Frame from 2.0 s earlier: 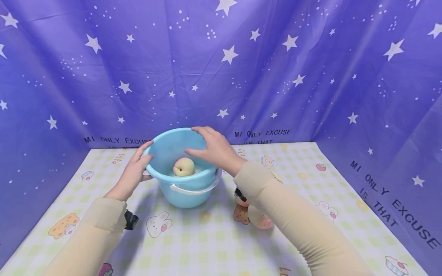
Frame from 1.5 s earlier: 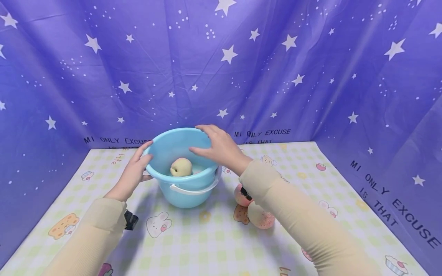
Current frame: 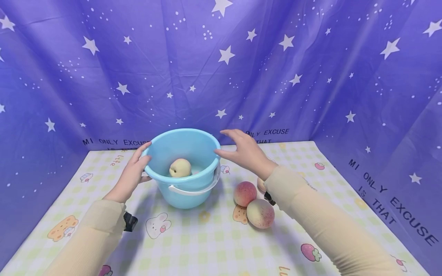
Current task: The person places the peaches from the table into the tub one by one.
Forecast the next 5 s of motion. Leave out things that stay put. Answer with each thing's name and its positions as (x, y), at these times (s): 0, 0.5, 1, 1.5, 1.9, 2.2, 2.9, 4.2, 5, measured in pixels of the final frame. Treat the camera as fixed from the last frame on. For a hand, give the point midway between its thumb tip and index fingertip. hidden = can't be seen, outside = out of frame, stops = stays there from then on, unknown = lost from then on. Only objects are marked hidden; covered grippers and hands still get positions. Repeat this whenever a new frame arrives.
right hand: (223, 141) (230, 143) (236, 145) (243, 149) (248, 150) (251, 151) (257, 155) (267, 166) (269, 174)

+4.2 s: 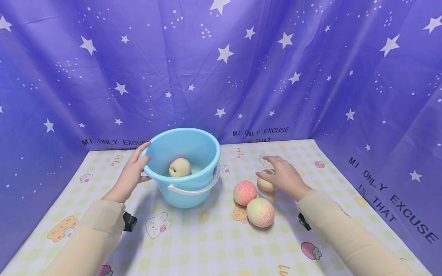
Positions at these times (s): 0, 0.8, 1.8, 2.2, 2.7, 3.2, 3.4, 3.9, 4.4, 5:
yellow-pink peach: (268, 181) (268, 181) (267, 181) (267, 181) (267, 181) (265, 177) (264, 175) (263, 171) (260, 168) (260, 168)
right hand: (267, 165) (269, 173) (269, 176) (269, 177) (268, 177) (266, 173) (266, 171) (265, 166) (263, 163) (262, 164)

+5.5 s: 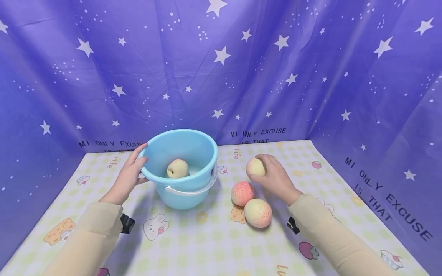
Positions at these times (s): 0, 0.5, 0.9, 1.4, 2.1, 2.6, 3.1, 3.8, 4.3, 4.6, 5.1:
yellow-pink peach: (256, 169) (257, 169) (257, 169) (256, 167) (249, 161) (245, 157) (244, 151) (242, 147) (239, 144) (237, 142) (234, 140)
right hand: (259, 166) (260, 165) (260, 165) (258, 163) (252, 159) (248, 155) (246, 150) (244, 146) (241, 142) (240, 141) (237, 138)

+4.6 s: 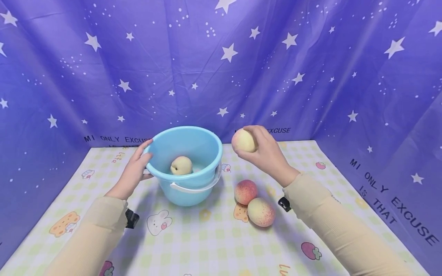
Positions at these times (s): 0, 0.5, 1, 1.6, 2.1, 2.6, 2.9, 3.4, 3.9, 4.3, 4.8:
yellow-pink peach: (243, 141) (240, 139) (237, 137) (231, 136) (226, 135) (222, 137) (219, 137) (215, 138) (210, 138) (208, 140) (204, 139)
right hand: (246, 140) (243, 137) (239, 136) (233, 135) (228, 134) (223, 135) (220, 135) (215, 136) (211, 137) (208, 139) (204, 139)

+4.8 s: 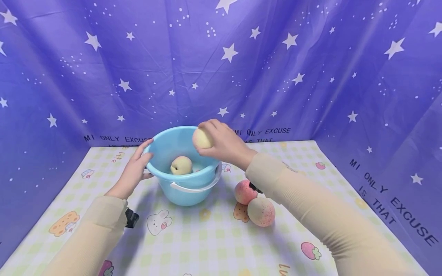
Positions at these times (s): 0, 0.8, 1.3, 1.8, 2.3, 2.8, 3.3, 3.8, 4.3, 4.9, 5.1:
yellow-pink peach: (204, 139) (192, 144) (188, 146) (185, 146) (171, 163) stops
right hand: (204, 139) (191, 145) (187, 145) (184, 144) (187, 142) (198, 146) (211, 146) (221, 146) (230, 159) (240, 175) (242, 180)

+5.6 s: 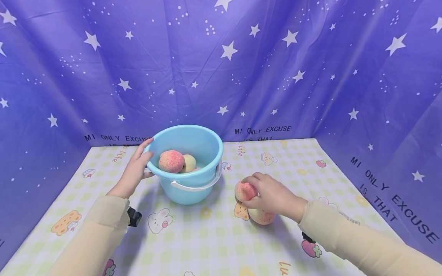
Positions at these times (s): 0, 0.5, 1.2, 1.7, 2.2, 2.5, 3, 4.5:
yellow peach with pink speckles: (262, 210) (262, 210) (261, 210) (261, 211) (261, 211) (261, 211) (261, 212) (260, 194)
right hand: (249, 194) (255, 206) (257, 212) (257, 216) (257, 215) (257, 217) (258, 217) (258, 199)

